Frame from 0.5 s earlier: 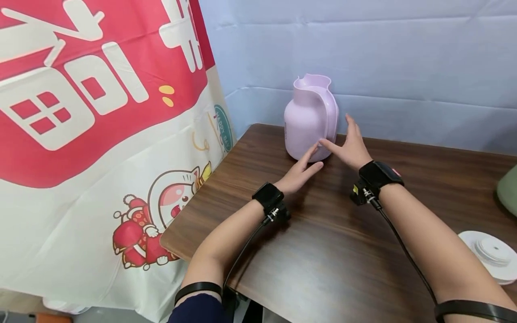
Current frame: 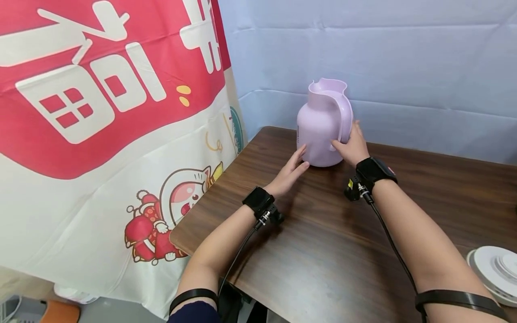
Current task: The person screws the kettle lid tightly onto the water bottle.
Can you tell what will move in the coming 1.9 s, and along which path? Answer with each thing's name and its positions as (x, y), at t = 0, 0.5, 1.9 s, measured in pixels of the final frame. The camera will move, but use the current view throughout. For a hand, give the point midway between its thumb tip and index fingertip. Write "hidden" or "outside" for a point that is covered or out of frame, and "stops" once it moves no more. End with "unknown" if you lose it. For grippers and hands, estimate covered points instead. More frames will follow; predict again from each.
purple kettle: (323, 127) (331, 137) (374, 220)
left hand: (312, 154) (310, 152) (357, 200)
right hand: (346, 128) (357, 144) (427, 237)

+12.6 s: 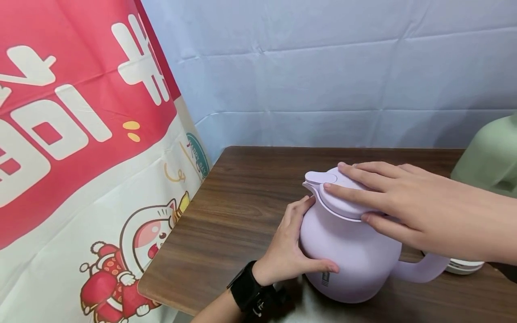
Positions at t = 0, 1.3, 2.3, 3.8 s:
right hand: (351, 207) (359, 190) (375, 200) (387, 207)

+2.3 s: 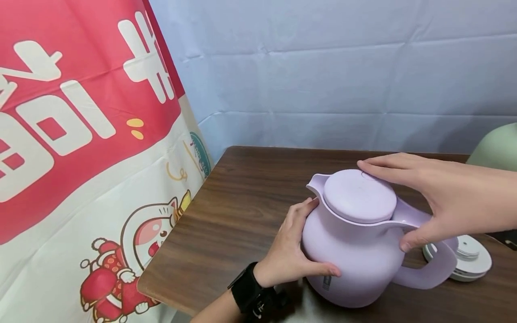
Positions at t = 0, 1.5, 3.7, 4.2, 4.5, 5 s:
purple kettle lid: (359, 195) (358, 198) hidden (358, 197) (347, 162) (325, 100)
right hand: (380, 204) (392, 211) unknown

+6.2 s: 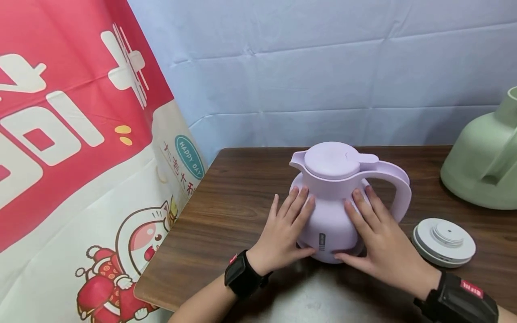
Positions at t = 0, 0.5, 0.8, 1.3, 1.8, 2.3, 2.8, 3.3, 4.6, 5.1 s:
purple kettle: (331, 208) (316, 166) (311, 154) (305, 141) (305, 136) (304, 131) stops
green kettle: (485, 157) (485, 157) (485, 157) (485, 157) (485, 157) (485, 157) (485, 157) (485, 157) (485, 157) (475, 151)
left hand: (320, 227) (316, 185) (314, 167) (305, 152) (305, 146) unknown
right hand: (347, 229) (330, 177) (326, 164) (317, 150) (316, 143) (317, 139) (316, 137) (321, 153) (471, 128) unknown

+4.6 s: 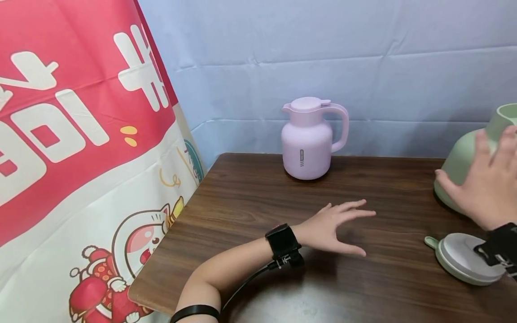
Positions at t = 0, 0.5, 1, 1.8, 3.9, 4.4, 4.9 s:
green kettle: (473, 157) (470, 163) (468, 168) (397, 189) (343, 226) stops
left hand: (375, 232) (371, 251) (358, 248) (351, 234) (338, 199) stops

